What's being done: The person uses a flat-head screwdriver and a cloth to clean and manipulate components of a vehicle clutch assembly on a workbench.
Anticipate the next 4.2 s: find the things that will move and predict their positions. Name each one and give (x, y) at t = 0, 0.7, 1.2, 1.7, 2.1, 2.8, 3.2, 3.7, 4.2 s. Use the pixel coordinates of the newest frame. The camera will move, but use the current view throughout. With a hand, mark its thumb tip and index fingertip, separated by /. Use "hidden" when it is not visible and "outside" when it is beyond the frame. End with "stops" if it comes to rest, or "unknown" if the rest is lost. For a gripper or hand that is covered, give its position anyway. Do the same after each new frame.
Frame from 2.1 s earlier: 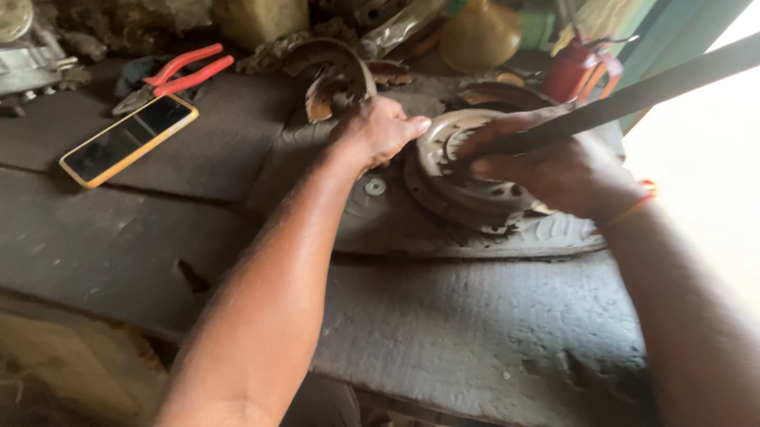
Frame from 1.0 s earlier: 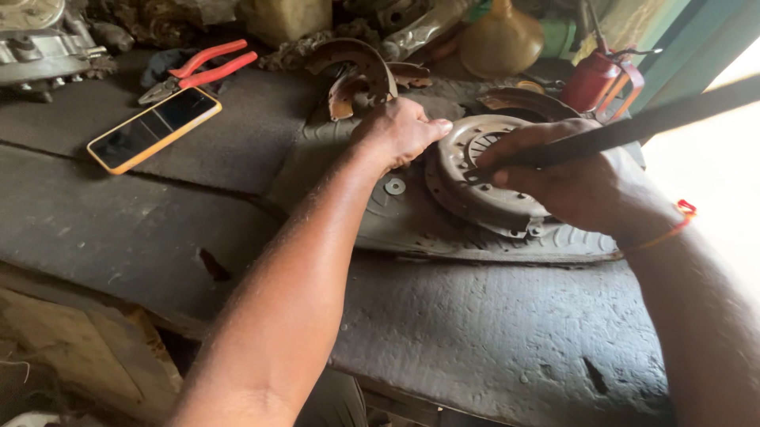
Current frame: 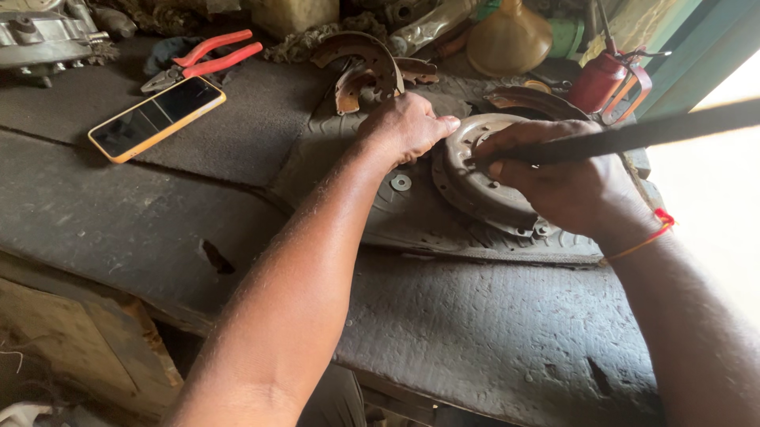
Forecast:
long flat dark metal blade: (635, 136) (648, 127) (669, 129) (672, 123) (698, 124) (691, 119) (695, 122) stops
right hand: (489, 170)/(475, 150) (516, 169)/(504, 152) (527, 174)/(512, 155) (542, 187)/(526, 172) (561, 179)/(547, 165) (545, 190)/(531, 179) (555, 188)/(536, 176) (563, 183)/(554, 173) (558, 187)/(547, 175)

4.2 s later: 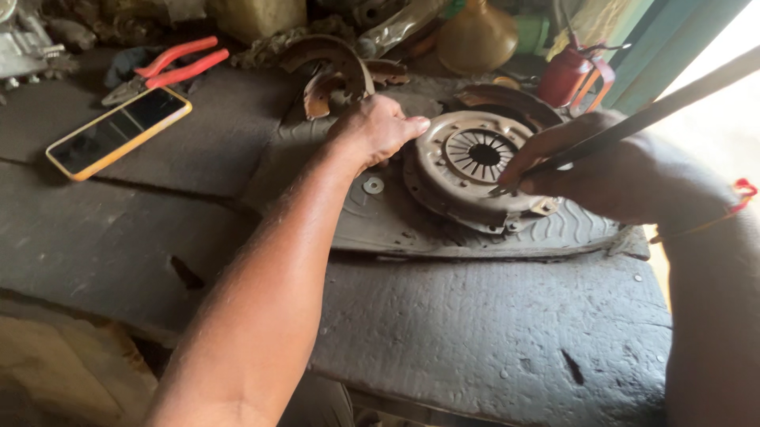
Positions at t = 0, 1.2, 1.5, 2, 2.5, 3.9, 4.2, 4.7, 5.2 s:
long flat dark metal blade: (644, 119) (617, 110) (617, 102) (683, 122) (716, 169) (603, 161) (597, 167) (620, 133) (623, 102)
round metal clutch pressure plate: (481, 170) (479, 170) (478, 169) (480, 169) (478, 171) (472, 184) (471, 186) (474, 184) (477, 185)
left hand: (427, 123)/(401, 141) (426, 124)/(401, 140) (422, 124)/(393, 146) (427, 125)/(404, 133) (438, 119)/(421, 130) (430, 123)/(401, 143) (431, 123)/(402, 134) stops
right hand: (522, 184)/(511, 173) (469, 175)/(455, 154) (494, 178)/(480, 162) (576, 99)/(572, 80) (590, 105)/(589, 95) (462, 162)/(453, 148) (451, 156)/(451, 141) (466, 128)/(467, 116) (480, 112)/(482, 111)

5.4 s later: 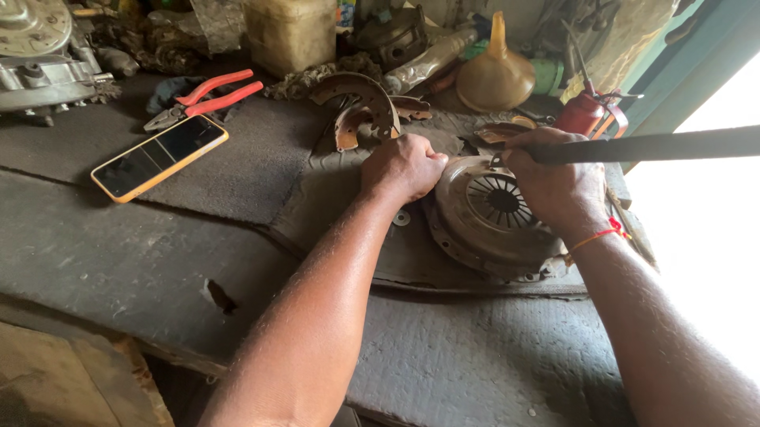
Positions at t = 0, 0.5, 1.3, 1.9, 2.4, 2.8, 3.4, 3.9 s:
long flat dark metal blade: (653, 148) (629, 166) (657, 166) (626, 166) (617, 167) (612, 162) (636, 154) (622, 109)
right hand: (509, 152)/(509, 147) (503, 165)/(496, 154) (510, 161)/(505, 149) (477, 166)/(473, 157) (476, 165)/(469, 156) (475, 173)/(469, 163) (504, 155)/(503, 150) (477, 153)/(498, 170)

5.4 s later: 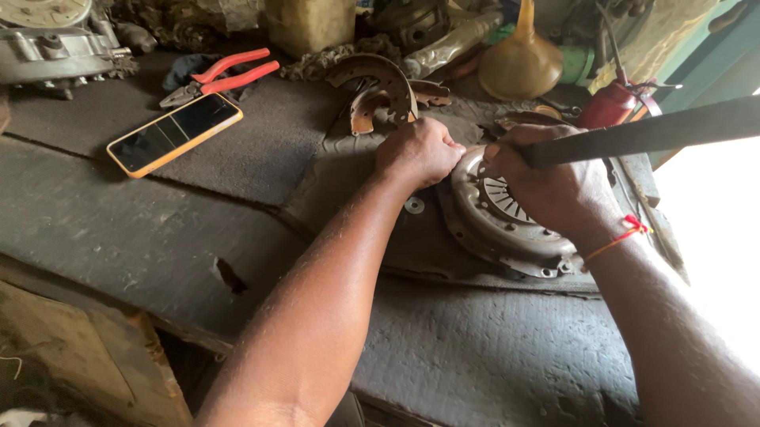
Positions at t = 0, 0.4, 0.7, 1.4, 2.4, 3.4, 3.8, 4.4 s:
long flat dark metal blade: (641, 136) (637, 131) (636, 149) (647, 166) (638, 155) (635, 131) (640, 127) (627, 127)
right hand: (486, 150)/(487, 161) (486, 154)/(493, 155) (482, 160)/(487, 160) (482, 168)/(480, 158) (493, 168)/(491, 150) (516, 157)/(508, 155) (514, 157)/(512, 160) (511, 154)/(506, 153)

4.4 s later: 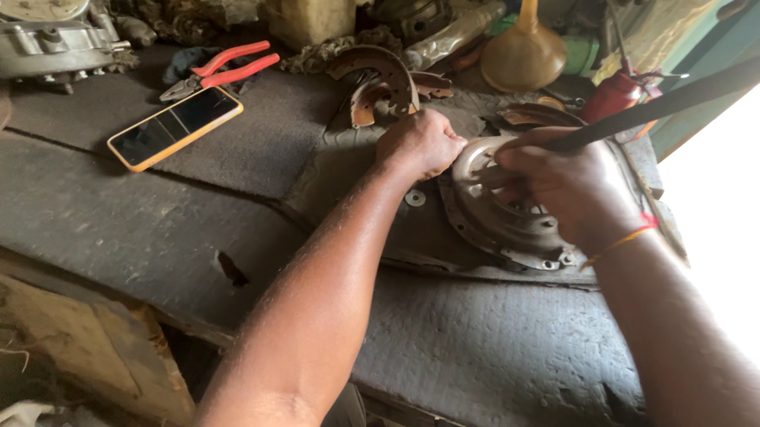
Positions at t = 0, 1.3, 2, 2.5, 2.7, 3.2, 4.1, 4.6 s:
long flat dark metal blade: (629, 117) (634, 112) (643, 102) (642, 110) (649, 109) (638, 106) (620, 123) (631, 133)
right hand: (511, 147)/(506, 146) (499, 158)/(493, 160) (507, 148)/(502, 142) (504, 147)/(498, 147) (517, 142)/(510, 141) (506, 149)/(500, 154) (501, 153)/(494, 160) (492, 159)/(498, 151)

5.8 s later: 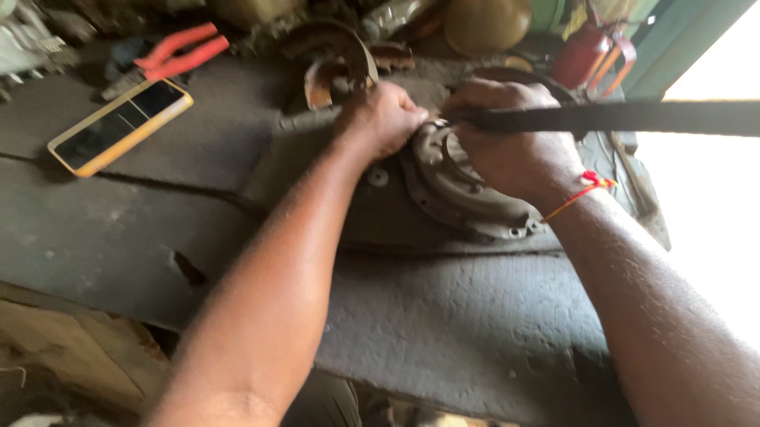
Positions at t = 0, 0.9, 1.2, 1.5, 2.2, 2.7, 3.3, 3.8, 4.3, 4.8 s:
long flat dark metal blade: (606, 117) (674, 69) (649, 90) (648, 92) (665, 88) (639, 89) (643, 84) (645, 74) (645, 62) (638, 53)
right hand: (459, 124)/(448, 107) (548, 98)/(543, 75) (504, 115)/(495, 98) (497, 114)/(492, 97) (517, 108)/(514, 92) (500, 115)/(495, 100) (508, 107)/(503, 89) (495, 108)/(489, 93) (510, 93)/(505, 76) (514, 96)/(509, 79)

